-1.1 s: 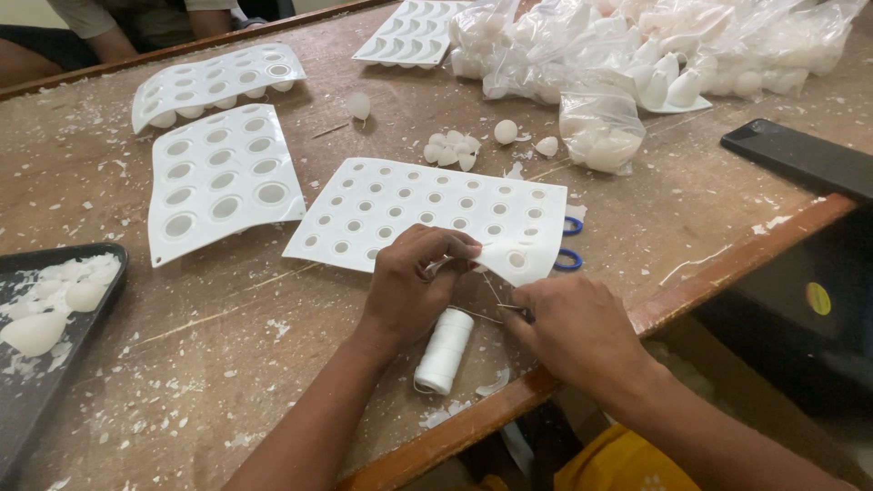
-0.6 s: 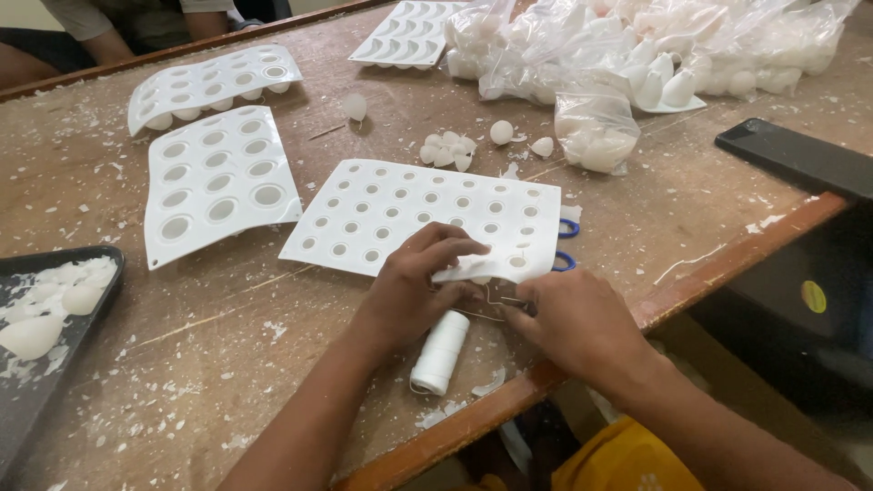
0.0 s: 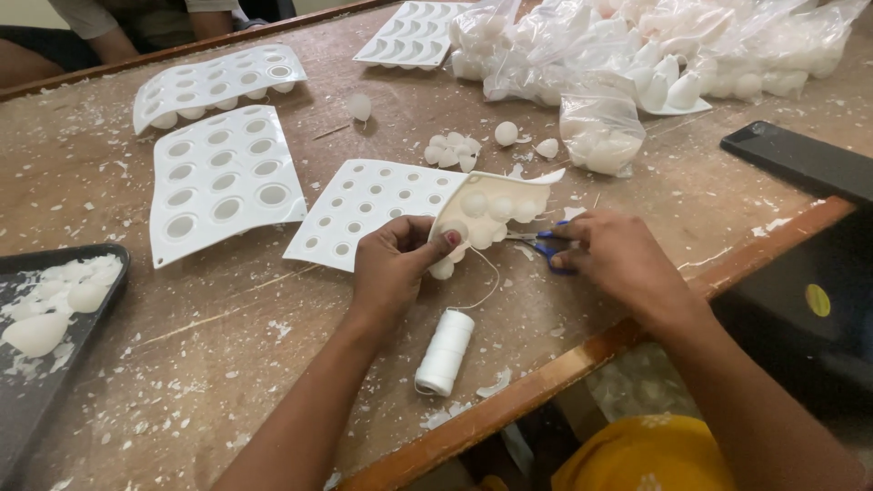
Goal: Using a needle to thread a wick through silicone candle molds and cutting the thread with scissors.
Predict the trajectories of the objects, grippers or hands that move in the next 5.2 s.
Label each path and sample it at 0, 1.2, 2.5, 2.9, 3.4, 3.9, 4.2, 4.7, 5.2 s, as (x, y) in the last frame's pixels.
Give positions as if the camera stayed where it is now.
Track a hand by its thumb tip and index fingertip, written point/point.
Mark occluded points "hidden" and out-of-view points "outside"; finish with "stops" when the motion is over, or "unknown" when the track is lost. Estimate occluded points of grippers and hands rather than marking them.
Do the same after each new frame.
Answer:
white silicone mold with small round holes: (416, 215) (416, 219) (419, 218) (418, 219) (430, 241) (441, 217) (429, 200) (428, 195) (402, 174)
blue-handled scissors: (543, 244) (508, 303) (512, 286) (563, 265) (571, 184) (571, 167) (566, 178) (561, 210) (559, 211)
left hand: (454, 235)/(449, 236) (468, 237)/(468, 212) (472, 240)/(473, 216) (450, 235)/(463, 212) (442, 311)/(443, 255) (372, 226)/(399, 185) (344, 249)/(379, 191) (404, 264)/(442, 232) (379, 204)/(394, 217)
right hand: (559, 257)/(557, 234) (521, 305)/(491, 316) (523, 282)/(501, 300) (551, 274)/(556, 256) (565, 206)/(590, 176) (563, 188)/(590, 161) (567, 190)/(581, 171) (591, 187)/(586, 186) (600, 230)/(614, 228)

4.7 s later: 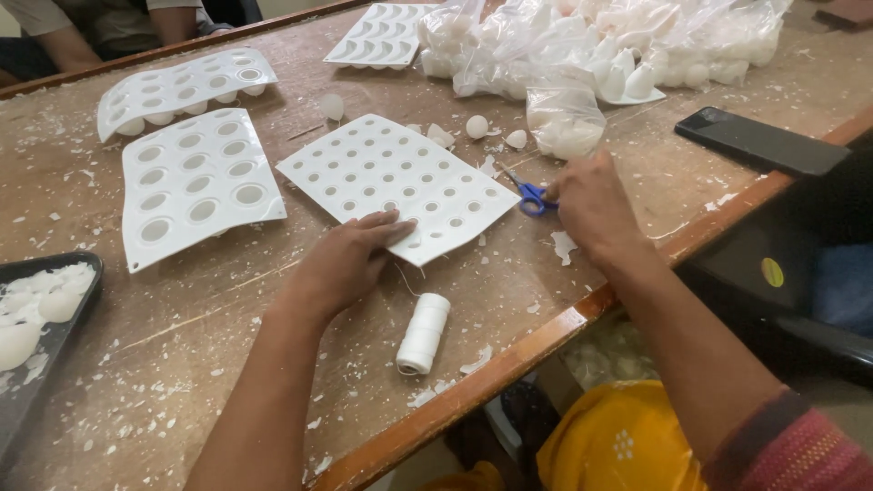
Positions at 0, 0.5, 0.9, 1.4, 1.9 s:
white silicone mold with small round holes: (397, 185) (370, 167) (378, 170) (371, 169) (366, 177)
long thin needle: hidden (564, 197) (568, 170) (443, 154) (437, 167)
left hand: (377, 256)/(413, 222) (348, 197)/(364, 210) (372, 209)/(376, 217) (364, 200)/(353, 198) (432, 242)/(434, 229)
right hand: (555, 172)/(550, 172) (566, 214)/(580, 211) (562, 202)/(579, 205) (437, 195)/(433, 176) (430, 198)/(428, 182)

